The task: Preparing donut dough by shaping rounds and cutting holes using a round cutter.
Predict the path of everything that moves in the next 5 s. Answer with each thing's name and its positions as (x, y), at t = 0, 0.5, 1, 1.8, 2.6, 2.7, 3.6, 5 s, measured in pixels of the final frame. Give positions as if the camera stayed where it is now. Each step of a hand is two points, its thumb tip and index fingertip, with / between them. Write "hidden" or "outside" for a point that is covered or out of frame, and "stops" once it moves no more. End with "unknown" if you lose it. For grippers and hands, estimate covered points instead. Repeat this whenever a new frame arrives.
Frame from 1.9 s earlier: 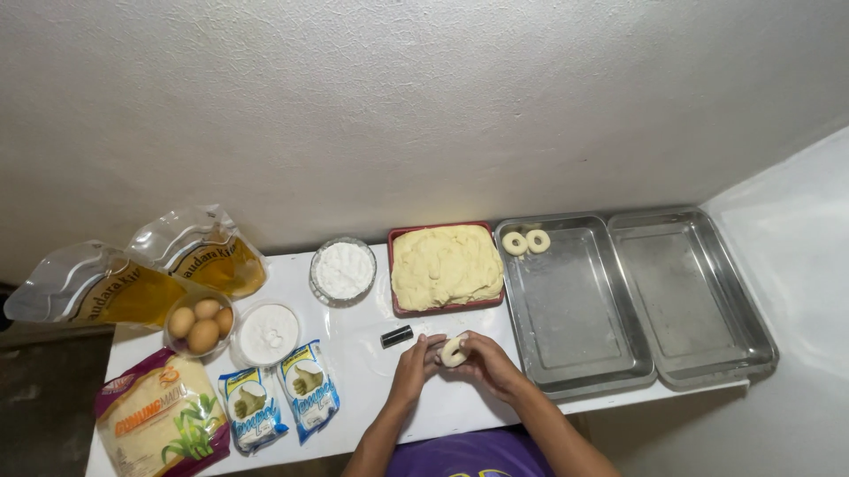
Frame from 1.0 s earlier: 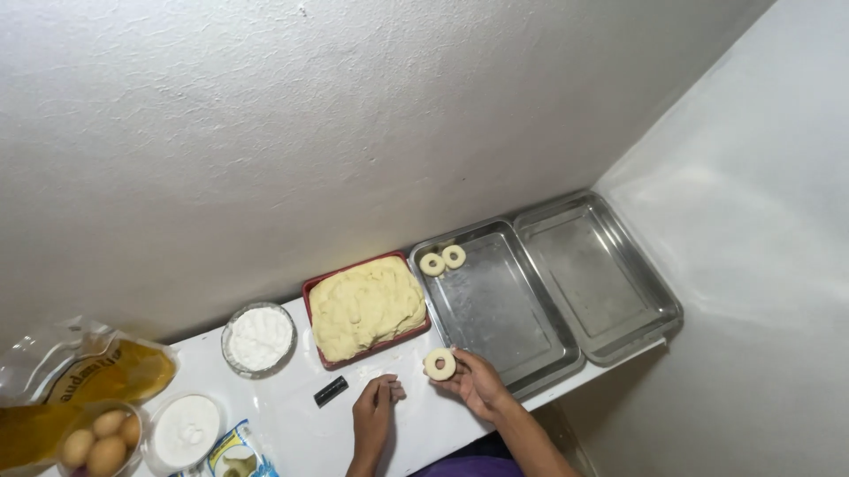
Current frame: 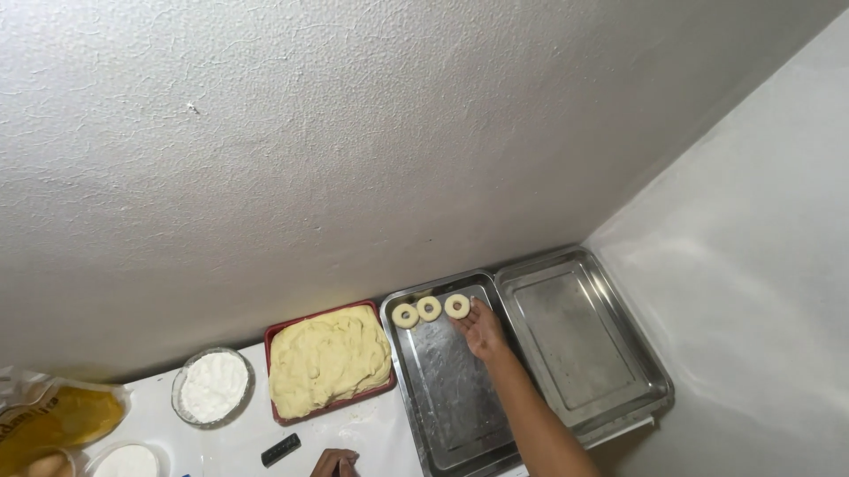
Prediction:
left hand: (343, 450)/(352, 452) (348, 457)/(356, 457) (348, 457)/(357, 456) (344, 459)/(355, 456) (324, 460)/(333, 458) (323, 467)/(331, 465) (266, 412)/(272, 398) (279, 411)/(289, 374)
right hand: (475, 297)/(462, 299) (474, 295)/(463, 296) (476, 297)/(472, 294) (466, 298)/(464, 293) (326, 369)/(328, 361) (309, 372)/(313, 360) (292, 410)/(295, 381) (311, 432)/(317, 406)

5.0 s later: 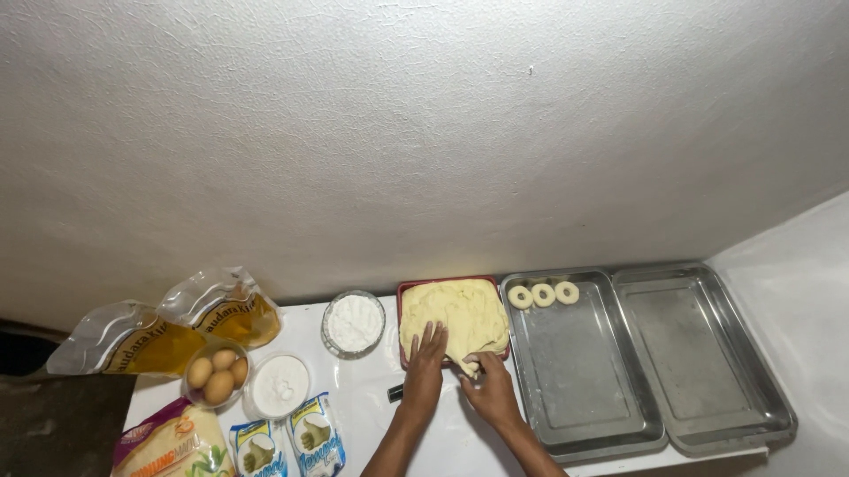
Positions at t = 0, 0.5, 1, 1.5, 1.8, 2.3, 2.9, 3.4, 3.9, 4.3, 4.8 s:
left hand: (431, 357)/(444, 326) (432, 355)/(445, 326) (432, 356)/(442, 323) (429, 366)/(443, 325) (432, 363)/(444, 325) (446, 375)/(463, 334) (456, 373)/(465, 336) (449, 371)/(462, 336) (442, 371)/(455, 336) (462, 362)/(480, 345) (464, 366)/(479, 354)
right hand: (462, 379)/(468, 358) (452, 361)/(451, 347) (468, 367)/(470, 355) (467, 355)/(483, 351) (462, 356)/(464, 373) (460, 347)/(452, 364) (460, 364)/(466, 375) (460, 383)/(462, 382) (458, 376)/(468, 361) (464, 371)/(470, 374) (469, 368)/(470, 364)

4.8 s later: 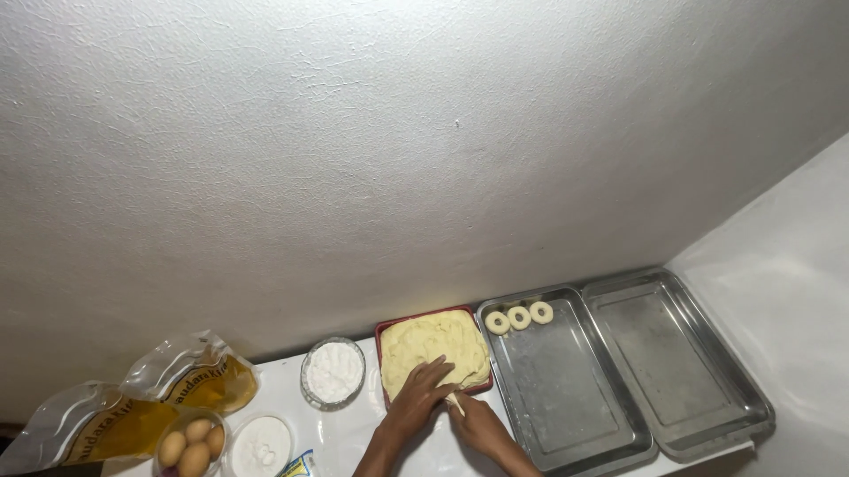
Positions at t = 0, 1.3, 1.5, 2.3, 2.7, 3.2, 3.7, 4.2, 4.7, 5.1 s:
small lump of dough: hidden hidden hidden hidden hidden hidden hidden hidden (459, 407) (471, 423)
right hand: (450, 405)/(451, 400) (449, 404)/(454, 403) (450, 409)/(459, 398) (440, 406)/(464, 383) (447, 408)/(457, 408) (456, 403)/(456, 424) (445, 392)/(467, 386) (448, 402)/(454, 417) (454, 408)/(461, 421) (472, 402)/(468, 428)

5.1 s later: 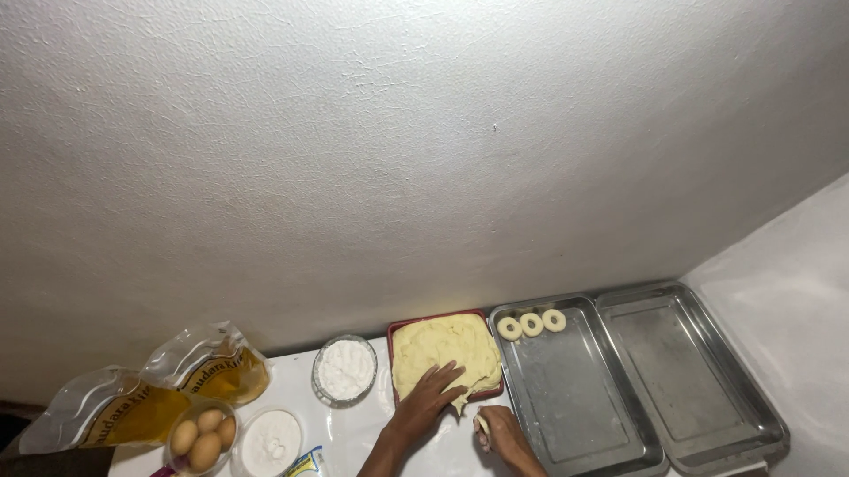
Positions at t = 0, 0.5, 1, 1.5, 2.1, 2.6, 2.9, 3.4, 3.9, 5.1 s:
small lump of dough: (482, 425) (507, 416) (515, 423) (522, 422) (513, 418) (478, 409) (440, 415) (415, 440) (429, 451) (450, 436)
left hand: (453, 406)/(466, 391) (449, 408)/(459, 372) (468, 411)/(469, 395) (458, 384)/(459, 376) (458, 408)/(460, 389) (479, 426)/(479, 395) (438, 402)/(449, 389) (412, 408)/(413, 441) (420, 405)/(434, 434) (471, 436)/(474, 416)
right hand: (483, 405)/(478, 430) (503, 390)/(496, 409) (505, 394)/(496, 389) (527, 381)/(507, 395) (523, 379)/(494, 390) (513, 388)/(477, 381) (491, 399)/(477, 398) (482, 408)/(486, 422) (478, 408)/(477, 436) (468, 426)/(464, 438)

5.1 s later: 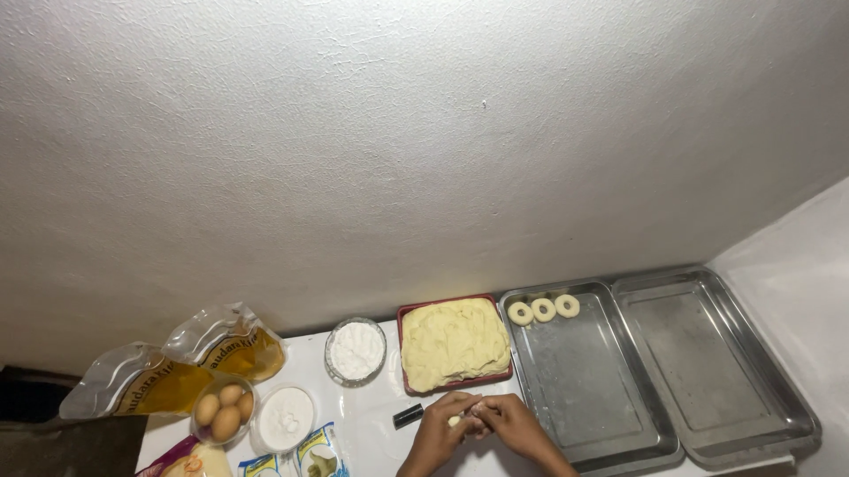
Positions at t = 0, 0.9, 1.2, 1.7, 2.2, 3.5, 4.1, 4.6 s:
small lump of dough: (456, 419) (461, 423) (452, 424) (442, 429) (449, 435) hidden hidden hidden
left hand: (477, 419)/(480, 400) (484, 424)/(483, 412) (475, 422)/(475, 425) (464, 429)/(462, 434) (450, 396)/(453, 420) (438, 425)/(434, 436) (441, 432)/(447, 429) (430, 405)/(428, 402)
right hand: (475, 409)/(472, 421) (475, 414)/(486, 399) (467, 428)/(478, 404) (484, 418)/(477, 413) (482, 412)/(480, 407) (498, 399)/(492, 413) (458, 400)/(457, 384) (443, 391)/(440, 383)

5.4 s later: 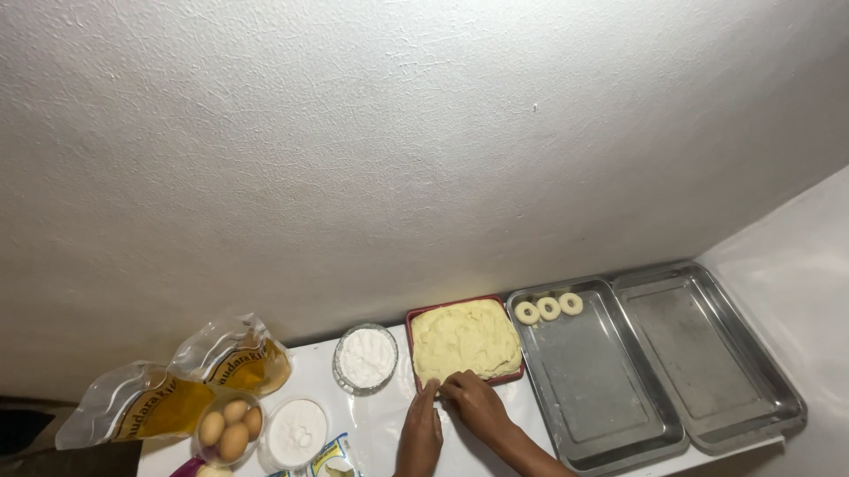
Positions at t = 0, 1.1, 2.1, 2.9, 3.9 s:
small lump of dough: hidden (489, 413) hidden (512, 425) (504, 415)
left hand: (432, 411)/(433, 380) (438, 416)/(433, 382) (431, 411)/(424, 380) (438, 385)/(439, 380) (468, 441)/(472, 416)
right hand: (449, 402)/(443, 391) (487, 403)/(483, 400) (511, 374)/(521, 409) (500, 391)/(487, 402) (510, 379)/(488, 382)

